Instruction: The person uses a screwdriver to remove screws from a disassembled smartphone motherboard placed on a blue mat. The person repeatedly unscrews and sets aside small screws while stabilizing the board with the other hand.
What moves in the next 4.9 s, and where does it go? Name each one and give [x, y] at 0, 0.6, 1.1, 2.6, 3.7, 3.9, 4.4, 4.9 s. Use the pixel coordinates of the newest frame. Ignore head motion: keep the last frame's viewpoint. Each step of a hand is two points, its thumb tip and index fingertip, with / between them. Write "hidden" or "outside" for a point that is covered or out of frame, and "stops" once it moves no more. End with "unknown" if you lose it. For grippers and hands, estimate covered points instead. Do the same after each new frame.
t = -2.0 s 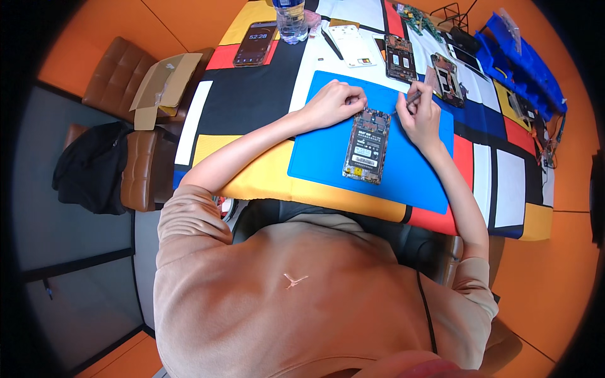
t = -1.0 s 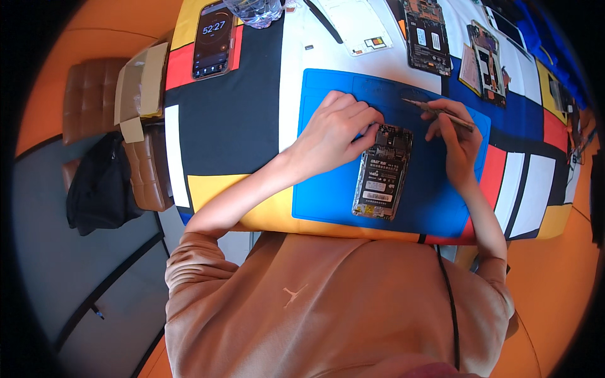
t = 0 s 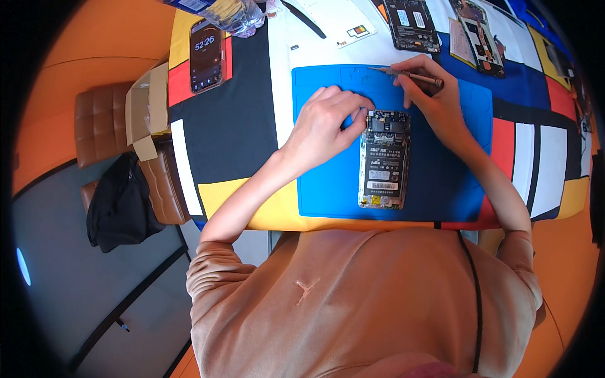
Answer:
metal precision screwdriver: [408, 76] [410, 94] [409, 95] [370, 85] [355, 97] [360, 99] [401, 117] [406, 109]
left hand: [362, 115]/[368, 109] [364, 106]/[360, 92] [363, 107]/[361, 99] [326, 97]/[328, 90] [321, 110]/[321, 107] [326, 113]/[327, 108] [342, 121]/[348, 116] [362, 125]/[365, 120]
right hand: [399, 81]/[391, 71] [406, 97]/[396, 88] [404, 99]/[394, 93] [562, 237]/[569, 233] [500, 247]/[510, 253] [542, 257]/[545, 258] [426, 145]/[433, 115] [418, 113]/[408, 99]

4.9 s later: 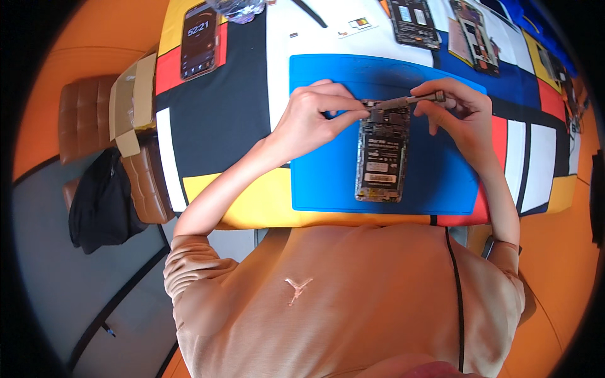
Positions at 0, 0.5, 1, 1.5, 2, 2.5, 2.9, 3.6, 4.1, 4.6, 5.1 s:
metal precision screwdriver: [406, 101] [415, 94] [408, 99] [412, 95] [414, 96] [411, 92] [413, 92] [402, 86] [389, 83] [385, 81] [382, 85]
left hand: [360, 116]/[363, 111] [363, 117]/[361, 110] [365, 119]/[361, 111] [364, 111]/[364, 96] [348, 92]/[355, 92] [350, 92]/[356, 91] unknown
right hand: [419, 105]/[410, 91] [425, 86]/[405, 83] [420, 95]/[399, 89] [420, 90]/[403, 85] [414, 88]/[402, 83] [409, 83]/[396, 85] [410, 82]/[398, 84] [390, 89]/[382, 83] [388, 92]/[388, 79] [392, 86]/[383, 73] [387, 94]/[377, 80]

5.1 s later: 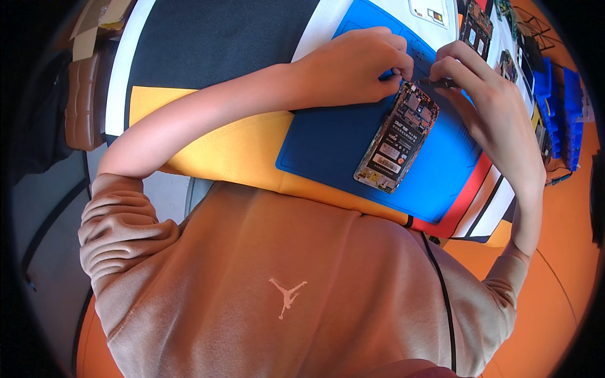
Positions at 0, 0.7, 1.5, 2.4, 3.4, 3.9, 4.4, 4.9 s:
metal precision screwdriver: [444, 82] [443, 82] [460, 90] [454, 77] [440, 84] stops
left hand: [397, 79]/[400, 77] [395, 78]/[399, 75] [383, 81]/[392, 79] [383, 79]/[391, 76] [390, 74]/[391, 69] stops
right hand: [442, 92]/[444, 75] [439, 87]/[447, 77] [462, 79]/[449, 74] [457, 74]/[443, 64] [442, 84]/[426, 74] stops

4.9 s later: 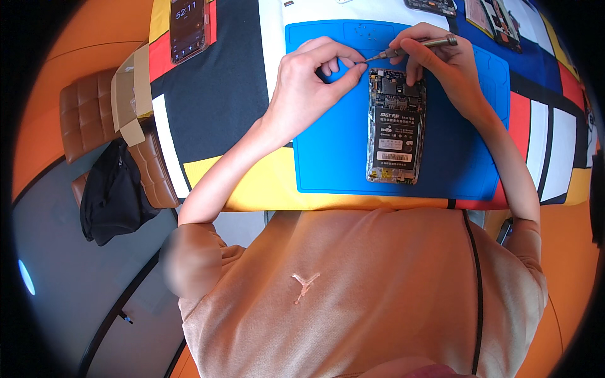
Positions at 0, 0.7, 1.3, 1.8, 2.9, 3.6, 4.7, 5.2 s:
metal precision screwdriver: [409, 49] [426, 74] [432, 76] [410, 63] [395, 75] [399, 75] [414, 66] [399, 65]
left hand: [360, 72]/[360, 63] [351, 58]/[362, 53] [356, 59]/[363, 54] [358, 57]/[364, 51] [354, 55]/[359, 53] [358, 54]/[364, 51] stops
right hand: [410, 47]/[394, 48] [410, 69]/[407, 74] [411, 72]/[409, 77] [389, 73]/[390, 66] [384, 83]/[388, 61] [392, 82]/[402, 65] [410, 77]/[402, 56] [409, 69]/[370, 47]

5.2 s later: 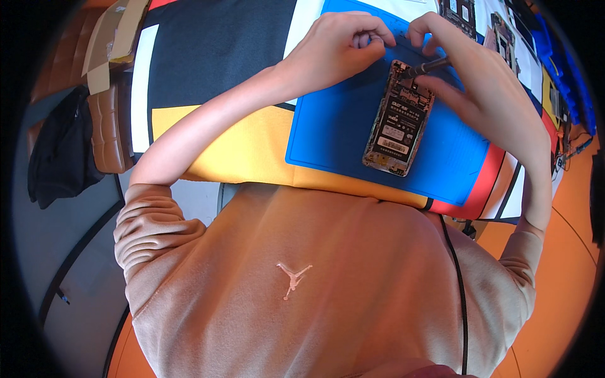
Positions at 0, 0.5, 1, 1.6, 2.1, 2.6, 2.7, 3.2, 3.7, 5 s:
metal precision screwdriver: [431, 65] [430, 60] [434, 56] [445, 72] [434, 76] [435, 77] [437, 77] [433, 75] [431, 72] [447, 99]
left hand: [383, 45]/[388, 46] [382, 45]/[388, 46] [382, 46]/[389, 46] [379, 45]/[386, 46] [365, 36]/[378, 38] [368, 50]/[381, 47] [373, 66]/[384, 55] [377, 66]/[375, 58] [377, 63]/[379, 57] [384, 46]/[381, 48]
right hand: [434, 72]/[417, 41] [414, 63]/[414, 47] [417, 51]/[422, 44] [429, 61]/[434, 56] [450, 75]/[446, 65] [448, 75]/[444, 66] [451, 76]/[447, 66] [453, 73]/[448, 64] [452, 72]/[447, 62] [455, 102]/[461, 87]

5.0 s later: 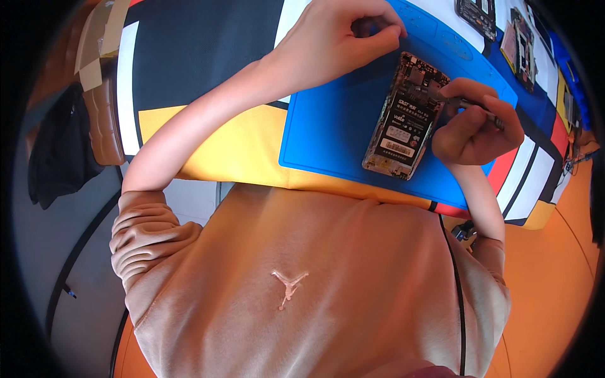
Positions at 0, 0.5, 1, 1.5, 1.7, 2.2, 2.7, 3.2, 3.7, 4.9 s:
metal precision screwdriver: [463, 104] [464, 105] [464, 104] [461, 94] [453, 79] [456, 74] [444, 74] [449, 79] [456, 81] [451, 80]
left hand: [392, 35]/[389, 37] [395, 36]/[392, 36] [396, 36]/[392, 36] [396, 36]/[392, 36] [397, 37]/[393, 35] [403, 75]/[410, 59] [402, 97]/[415, 70] [401, 96]/[411, 68] [401, 98]/[411, 71] [371, 82]/[388, 86]
right hand: [472, 107]/[481, 92] [472, 107]/[488, 93] [470, 104]/[487, 93] [451, 84]/[459, 75] [441, 82]/[452, 62] [460, 87]/[460, 69] [448, 84]/[439, 54] [438, 75]/[429, 43] [439, 72]/[443, 59] [447, 60]/[473, 75]

